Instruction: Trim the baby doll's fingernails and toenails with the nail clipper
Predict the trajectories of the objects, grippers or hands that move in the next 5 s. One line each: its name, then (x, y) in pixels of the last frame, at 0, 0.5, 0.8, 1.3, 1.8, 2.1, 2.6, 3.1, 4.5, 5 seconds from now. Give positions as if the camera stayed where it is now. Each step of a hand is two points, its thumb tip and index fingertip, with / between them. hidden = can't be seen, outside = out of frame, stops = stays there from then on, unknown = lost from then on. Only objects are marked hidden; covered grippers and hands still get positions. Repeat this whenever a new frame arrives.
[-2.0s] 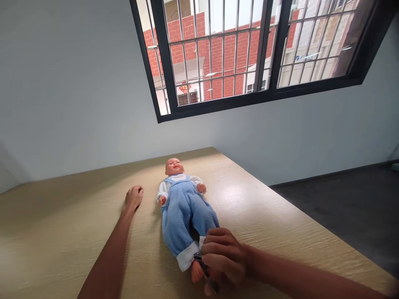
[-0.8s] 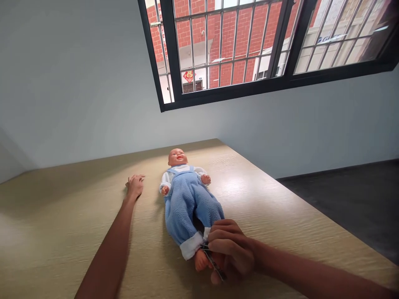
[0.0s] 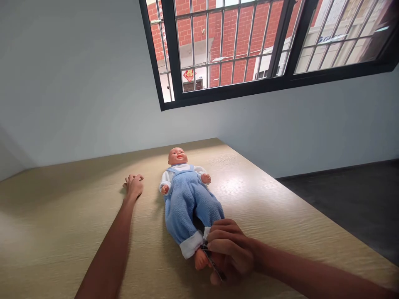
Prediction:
metal nail clipper: (212, 261) (211, 262) (210, 256) (204, 216) (204, 208) (211, 208) (216, 208) (215, 211) (218, 285) (216, 288)
left hand: (142, 181)/(139, 177) (143, 180)/(140, 177) (143, 179)/(140, 177) (145, 179)/(141, 176) (154, 170)/(152, 172) (175, 167)/(174, 173) (208, 238)/(201, 234) (207, 237)/(203, 234) (206, 261)/(202, 244) (205, 261)/(203, 245)
right hand: (216, 284)/(211, 255) (213, 284)/(210, 254) (219, 261)/(210, 250) (208, 225)/(206, 212) (205, 215)/(203, 203) (208, 217)/(210, 208) (212, 211)/(221, 210) (209, 210)/(222, 210) (214, 273)/(222, 283) (216, 276)/(215, 281)

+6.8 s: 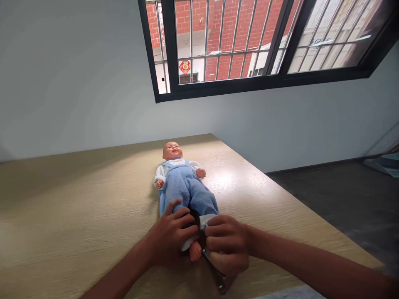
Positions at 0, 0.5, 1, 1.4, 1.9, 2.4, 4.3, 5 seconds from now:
metal nail clipper: (213, 270) (211, 270) (205, 270) (202, 267) (201, 269) (212, 258) (212, 230) (212, 220)
left hand: (199, 252)/(197, 237) (200, 252)/(197, 236) (200, 251)/(196, 237) (200, 251)/(197, 237) (200, 252)/(196, 236) (200, 252)/(196, 237) (193, 236)/(205, 227) (197, 237)/(211, 231)
right hand: (211, 265)/(220, 258) (207, 257)/(206, 260) (204, 267)/(209, 265) (204, 270)/(210, 269) (201, 265)/(209, 268) (205, 258)/(217, 253) (206, 239)/(214, 223) (210, 232)/(210, 212)

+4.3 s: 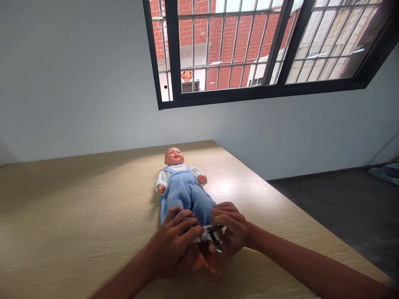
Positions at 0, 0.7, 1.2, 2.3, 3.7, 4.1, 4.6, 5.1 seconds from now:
metal nail clipper: (214, 238) (213, 227) (209, 212) (210, 214) (208, 215) (207, 213) (206, 213) (203, 207)
left hand: (195, 244)/(207, 234) (198, 245)/(212, 239) (197, 244)/(209, 235) (196, 244)/(211, 235) (198, 247)/(210, 239) (198, 246)/(211, 237) (198, 245)/(210, 238) (198, 245)/(211, 241)
right hand: (208, 247)/(216, 231) (212, 239)/(211, 219) (209, 231)/(211, 216) (211, 227)/(211, 217) (209, 223)/(211, 220) (208, 223)/(212, 215) (207, 227)/(209, 215) (202, 220)/(205, 209)

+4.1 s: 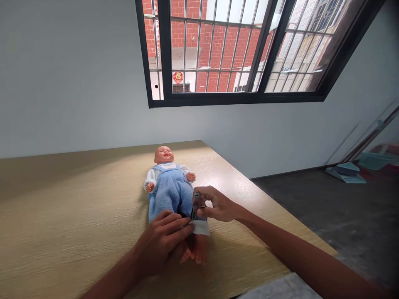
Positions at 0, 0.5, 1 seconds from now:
right hand: (196, 216)/(200, 209) (194, 221)/(197, 210) (190, 215)/(193, 204)

